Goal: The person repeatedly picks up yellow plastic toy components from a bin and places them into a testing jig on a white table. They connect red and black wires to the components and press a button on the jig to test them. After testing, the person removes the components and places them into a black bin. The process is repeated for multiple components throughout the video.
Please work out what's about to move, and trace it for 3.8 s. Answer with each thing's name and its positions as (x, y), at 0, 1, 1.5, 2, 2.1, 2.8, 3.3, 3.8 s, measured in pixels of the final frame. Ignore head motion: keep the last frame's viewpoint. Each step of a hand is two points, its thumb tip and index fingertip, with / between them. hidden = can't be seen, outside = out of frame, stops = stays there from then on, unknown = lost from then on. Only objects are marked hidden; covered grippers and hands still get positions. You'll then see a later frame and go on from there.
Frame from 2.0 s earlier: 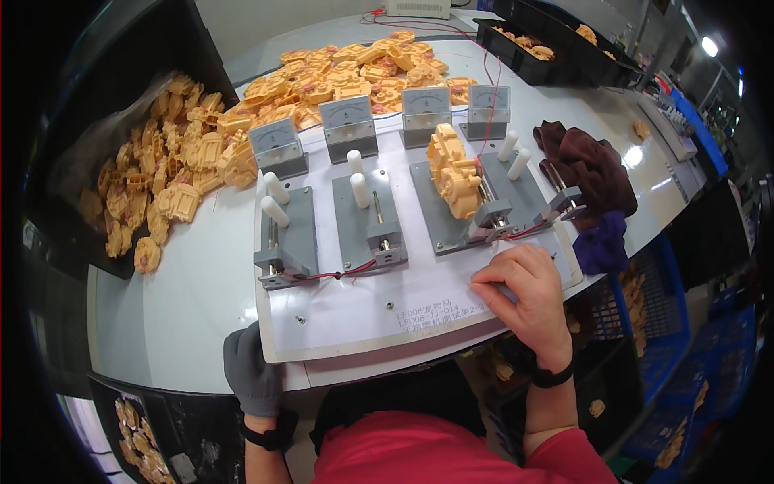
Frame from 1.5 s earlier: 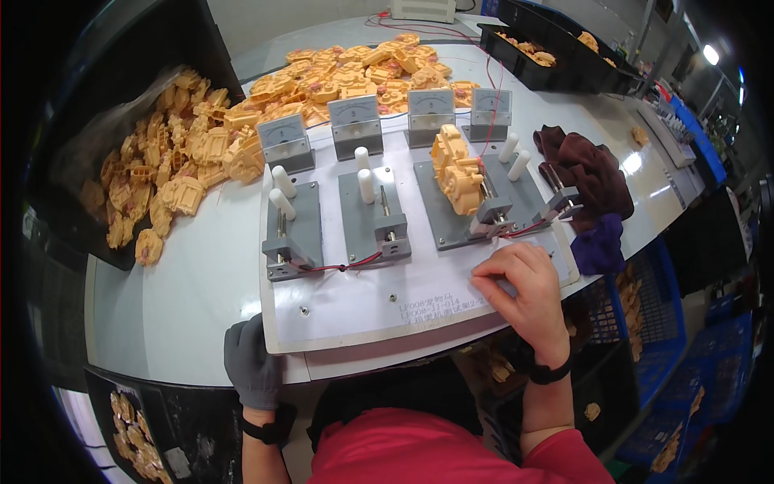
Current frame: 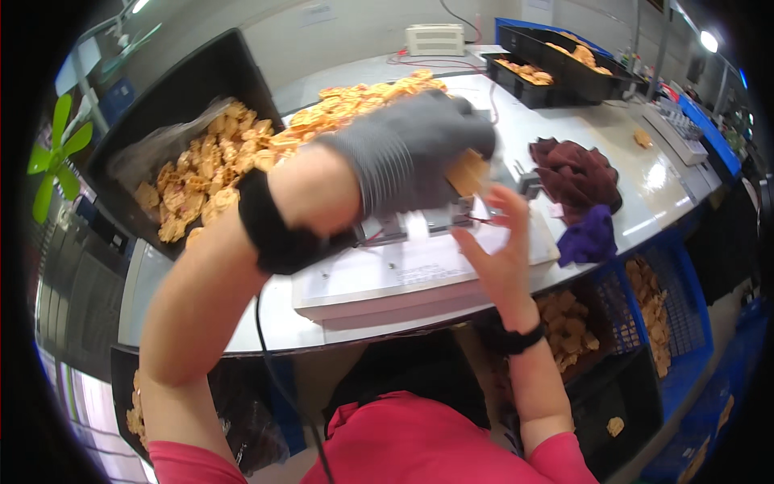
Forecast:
yellow plastic toy component with red wire: hidden (235, 207) (238, 210) (237, 217) (231, 218) (234, 260) (222, 291) (216, 304)
left hand: (453, 186)/(473, 162) (232, 229)/(235, 196) (231, 225)/(235, 199) (241, 233)/(232, 212) (234, 232)/(227, 215) (243, 292)/(235, 264) (226, 319)/(223, 299) (232, 330)/(231, 313)
right hand: (452, 238)/(488, 193) (604, 396)/(603, 399) (572, 300)/(569, 291) (514, 316)/(509, 314) (492, 319)/(489, 318) outside outside outside

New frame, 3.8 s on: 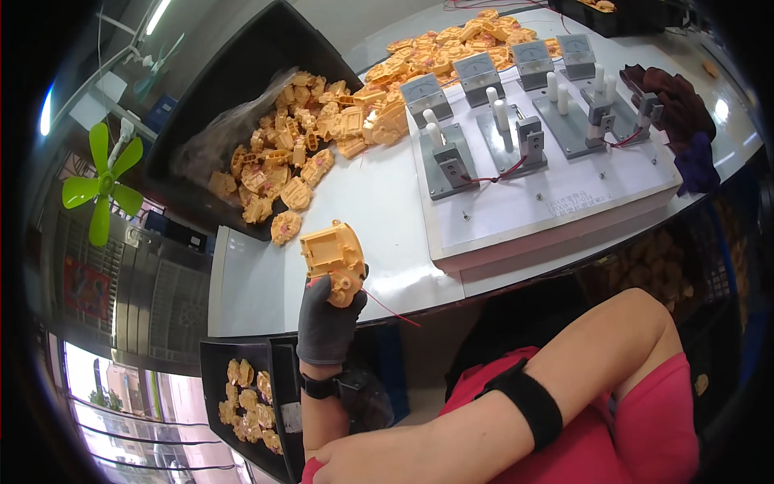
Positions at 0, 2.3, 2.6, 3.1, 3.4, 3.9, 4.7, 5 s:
yellow plastic toy component with red wire: (334, 261) (387, 237) (375, 232) (368, 249) (356, 246) (353, 165) (424, 121) (430, 131)
left hand: (355, 289)/(352, 270) (357, 248)/(383, 233) (356, 244)/(375, 229) (351, 250)/(375, 231) (347, 254)/(370, 233) (331, 163)/(350, 155) (432, 117)/(422, 106) (428, 133)/(429, 116)
right hand: outside (496, 183)/(491, 149) (471, 194)/(467, 156) (472, 203)/(466, 158) (466, 201)/(460, 159) (458, 215)/(453, 184) (456, 220)/(450, 185) (463, 201)/(461, 166)

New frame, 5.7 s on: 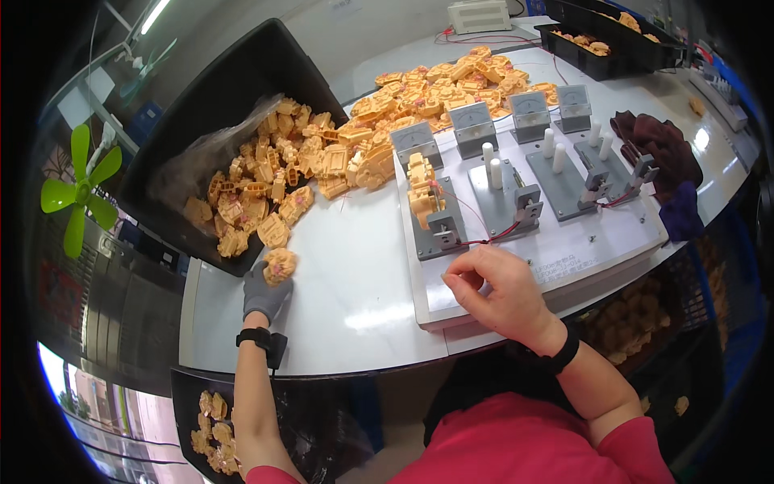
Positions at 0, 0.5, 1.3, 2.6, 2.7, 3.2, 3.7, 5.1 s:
yellow plastic toy component with red wire: (279, 265) (332, 263) (332, 292) (393, 230) (415, 197) (452, 147) (495, 171) (498, 168)
left hand: (290, 283)/(263, 259) (348, 272)/(334, 245) (332, 291)/(317, 260) (381, 257)/(354, 209) (392, 228)/(371, 179) (413, 164)/(431, 129) (464, 168)/(493, 159) (328, 198)/(319, 176)
right hand: (450, 280)/(456, 275) (457, 274)/(459, 269) (535, 221)/(540, 191) (520, 243)/(530, 222) (518, 247)/(527, 224) (517, 250)/(523, 225) (520, 245)/(525, 222) (542, 254)/(551, 211)

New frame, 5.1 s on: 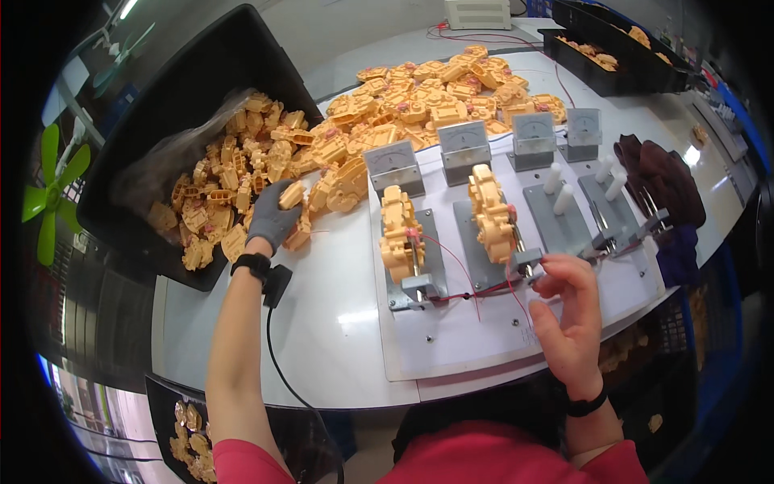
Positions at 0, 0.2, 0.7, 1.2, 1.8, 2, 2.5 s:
yellow plastic toy component with red wire: (291, 195) (266, 214) (282, 271) (360, 324) (353, 315) (366, 324) (367, 316)
yellow plastic toy component: (298, 232) (297, 252) (297, 252) hidden hidden hidden hidden
left hand: (296, 209)/(287, 184) (277, 222)/(267, 204) (239, 272)/(275, 254) (333, 347)/(349, 278) (313, 299)/(373, 311) (323, 295)/(384, 321) (345, 343)/(399, 311)
right hand: (531, 310)/(548, 266) (526, 298)/(543, 260) (528, 290)/(543, 255) (623, 249)/(633, 220) (598, 243)/(604, 218) (597, 246)/(603, 222) (597, 249)/(604, 225)

